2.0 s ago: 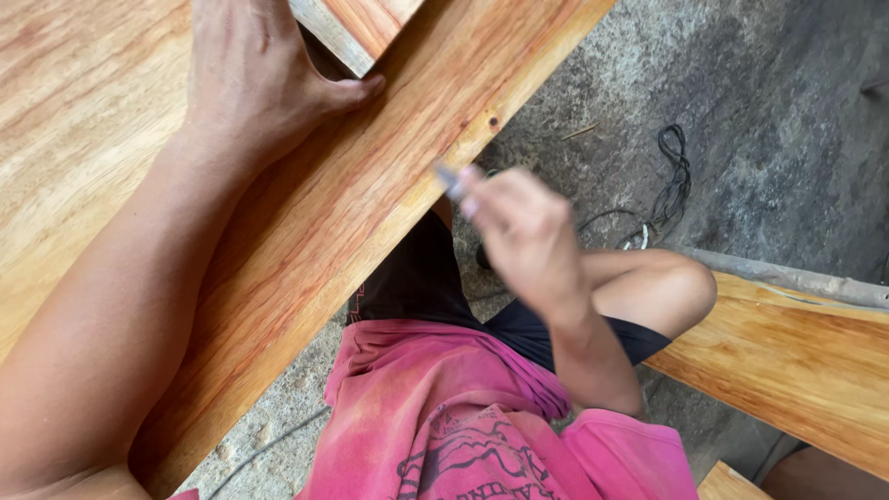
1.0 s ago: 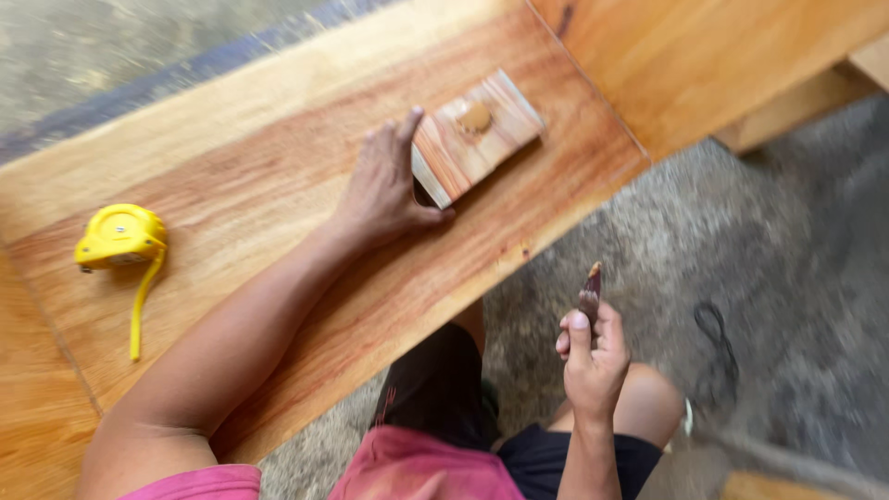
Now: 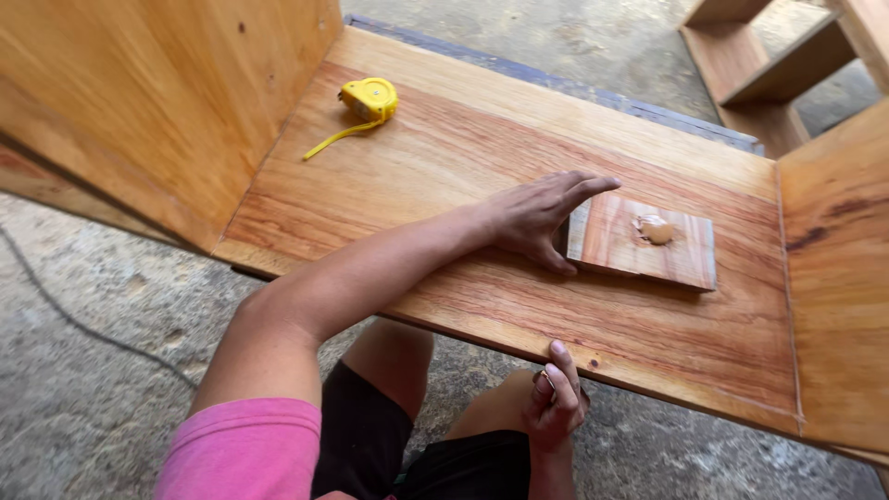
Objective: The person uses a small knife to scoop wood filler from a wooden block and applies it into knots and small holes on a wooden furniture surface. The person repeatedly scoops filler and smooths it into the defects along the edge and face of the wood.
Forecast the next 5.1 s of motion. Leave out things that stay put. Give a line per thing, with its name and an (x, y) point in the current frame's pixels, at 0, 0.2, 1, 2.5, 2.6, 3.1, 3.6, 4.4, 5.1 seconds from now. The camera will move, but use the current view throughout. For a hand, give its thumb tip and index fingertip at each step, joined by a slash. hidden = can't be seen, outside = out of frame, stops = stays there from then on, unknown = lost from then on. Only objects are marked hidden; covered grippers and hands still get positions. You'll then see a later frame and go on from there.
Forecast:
small knife: (547, 382) (552, 387) (560, 383) (572, 382) (575, 380) (581, 380) (577, 379) (569, 378) (562, 384)
left hand: (568, 273)/(617, 179) (573, 272)/(622, 178) (558, 270)/(577, 184) (119, 336)/(144, 296) (127, 328)/(143, 286) (129, 341)/(139, 287) (122, 346)/(130, 285) (170, 330)/(170, 312) (178, 324)/(175, 300)
right hand: (543, 377)/(554, 370) (545, 377)/(557, 371) (552, 381)/(564, 376) (556, 374)/(569, 370) (559, 373)/(571, 368) (561, 374)/(573, 368) (559, 374)/(571, 368) (556, 374)/(569, 367) (551, 378)/(563, 371)

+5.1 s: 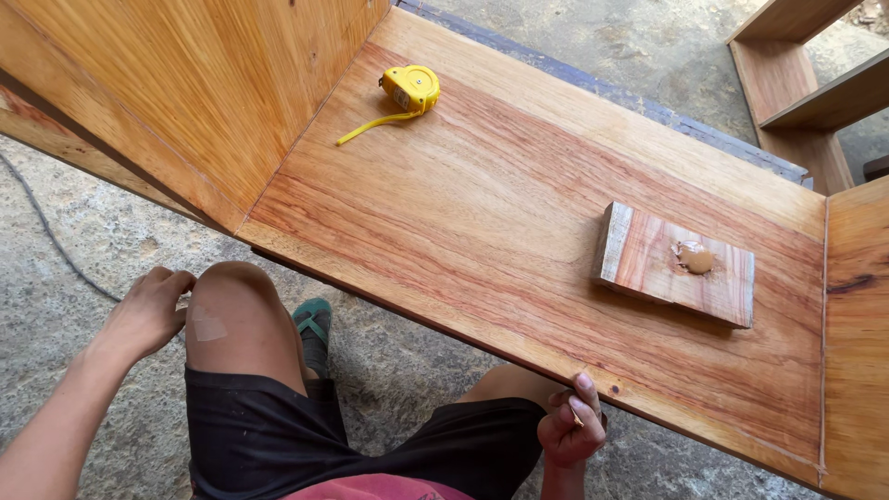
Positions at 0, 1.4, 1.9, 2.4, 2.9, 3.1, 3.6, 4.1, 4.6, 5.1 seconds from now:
left hand: (191, 309)/(191, 284) (197, 298)/(194, 284) (194, 310)/(186, 283) (199, 314)/(187, 281) (216, 278)/(218, 280) (220, 277)/(219, 284) (198, 320)/(181, 277) (208, 292)/(212, 270) (207, 302)/(205, 280) (201, 308)/(189, 263)

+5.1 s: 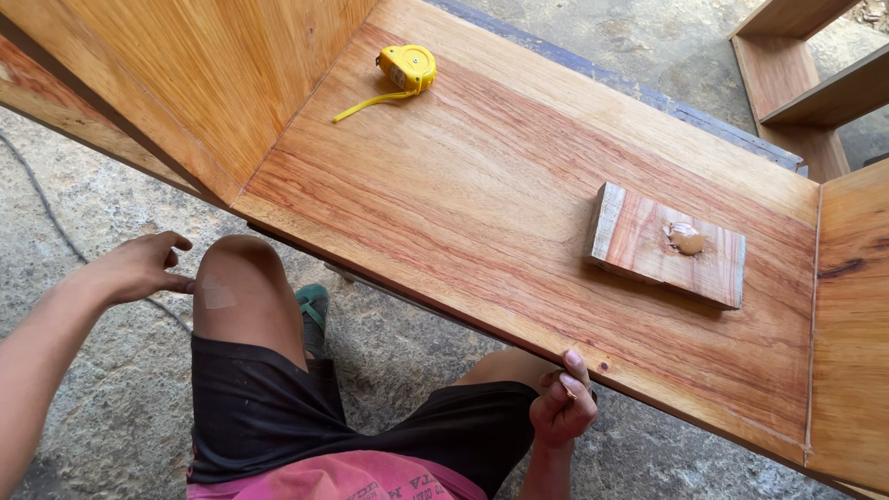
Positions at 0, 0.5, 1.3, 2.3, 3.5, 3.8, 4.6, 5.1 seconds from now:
small knife: (569, 392) (570, 385) hidden (633, 444) (531, 395) (509, 387) (563, 342) (483, 326)
wooden block with filler: (667, 246) (667, 246) (667, 246) (667, 246) (553, 200) (490, 190) (476, 199) (426, 242)
yellow tape measure: (407, 68) (407, 68) (478, 46) (575, 114) stops
left hand: (199, 287)/(188, 243) (198, 252)/(199, 233) (478, 86)/(465, 64) (586, 194)/(605, 158) (508, 255)/(503, 150) (449, 256)/(434, 143) (436, 258)/(412, 152) (378, 301)/(356, 203)
right hand: (559, 388)/(571, 381) (561, 383)/(572, 377) (587, 439)/(598, 432) (618, 444)/(628, 437) (516, 381)/(521, 370) (506, 394)/(515, 373) (569, 370)/(573, 348) (491, 351)/(496, 330)

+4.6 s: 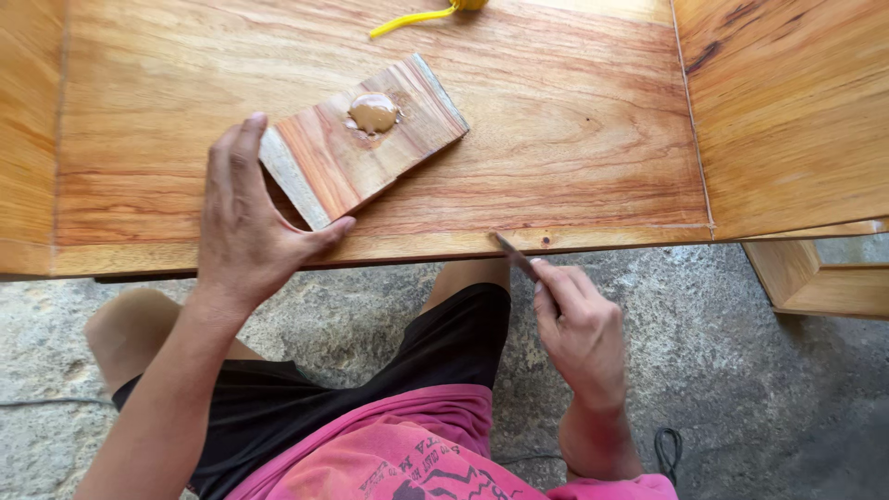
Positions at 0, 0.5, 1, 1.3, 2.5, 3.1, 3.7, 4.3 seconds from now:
small knife: (520, 261) (438, 282) (381, 269) (387, 300) (394, 266) (437, 264) (427, 239) (407, 239)
wooden block with filler: (364, 140) (315, 217) (307, 222) (308, 218) (301, 214) (201, 157) (214, 108) (205, 108)
left hand: (352, 229)/(262, 115) (311, 307)/(222, 213) (305, 306)/(201, 209) (305, 303)/(202, 212) (303, 291)/(196, 236) (252, 257)/(99, 197) (259, 212)/(100, 136) (259, 208)/(99, 128)
right hand: (534, 285)/(531, 264) (456, 302)/(454, 281) (385, 302)/(381, 274) (401, 326)/(394, 300) (407, 285)/(410, 268) (444, 280)/(449, 259) (439, 274)/(436, 243) (406, 273)/(410, 242)

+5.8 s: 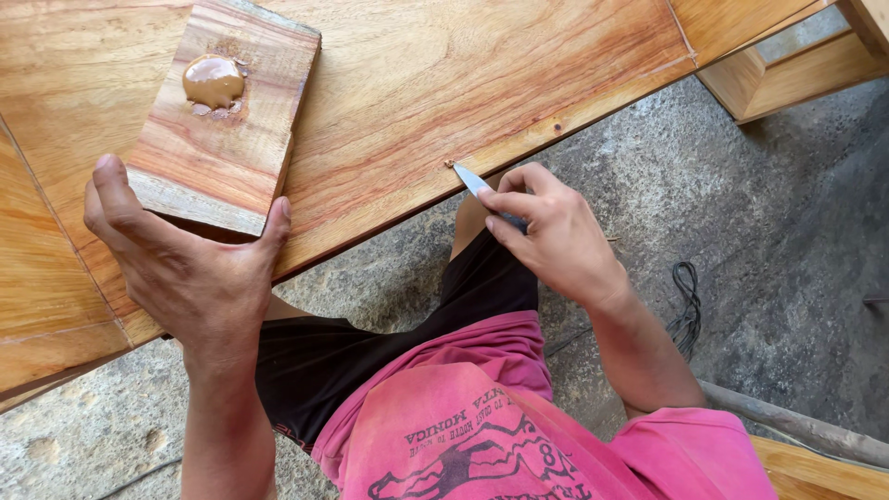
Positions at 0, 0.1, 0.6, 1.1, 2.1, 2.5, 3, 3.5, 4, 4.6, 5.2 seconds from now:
small knife: (479, 189) (481, 182) (483, 194) (476, 187) (421, 207) (464, 181) (437, 201) (426, 213) (443, 214) (506, 197) (460, 219)
wooden block with filler: (222, 117) (223, 114) (225, 119) (226, 118) (216, 119) (220, 115) (227, 122) (231, 126) (238, 125) (242, 131) (246, 129)
left hand: (285, 216)/(112, 169) (285, 216)/(116, 169) (285, 217)/(118, 171) (289, 217)/(120, 172) (285, 214)/(108, 169) (288, 212)/(109, 168) (290, 219)/(119, 174) (293, 223)/(120, 183) (293, 227)/(127, 182) (292, 233)/(131, 188) (295, 232)/(140, 184)
right hand: (489, 217)/(482, 192) (494, 213)/(488, 193) (491, 223)/(486, 179) (490, 219)/(481, 193) (439, 233)/(431, 205) (477, 204)/(472, 182) (459, 229)/(445, 207) (449, 236)/(436, 208) (469, 228)/(452, 201) (512, 207)/(497, 184) (481, 236)/(467, 209)

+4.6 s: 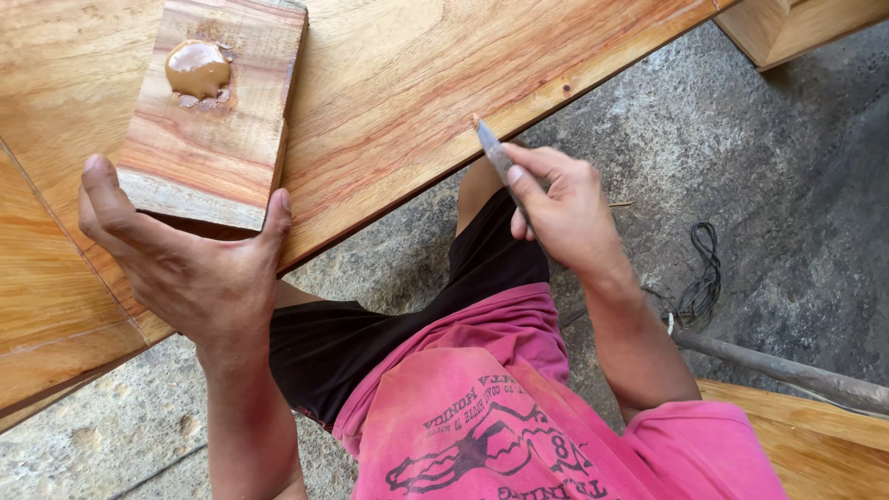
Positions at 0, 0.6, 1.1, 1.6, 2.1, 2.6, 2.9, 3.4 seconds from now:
small knife: (500, 161) (453, 188) (473, 174) (500, 167) (579, 140) (420, 216) (419, 208) (499, 119)
wooden block with filler: (213, 111) (217, 108) (213, 114) (219, 111) (201, 81) (179, 75) (171, 70) (185, 64)
left hand: (281, 216)/(101, 179) (284, 214)/(110, 174) (283, 207)/(103, 168) (284, 212)/(103, 174) (270, 203)/(74, 148) (264, 185)/(51, 135) (254, 184)/(45, 130) (262, 183)/(62, 126)
right hand: (506, 172)/(490, 148) (475, 205)/(459, 177) (484, 194)/(468, 171) (498, 180)/(484, 154) (570, 132)/(560, 111) (443, 238)/(424, 213) (450, 230)/(437, 205) (519, 146)/(508, 112)

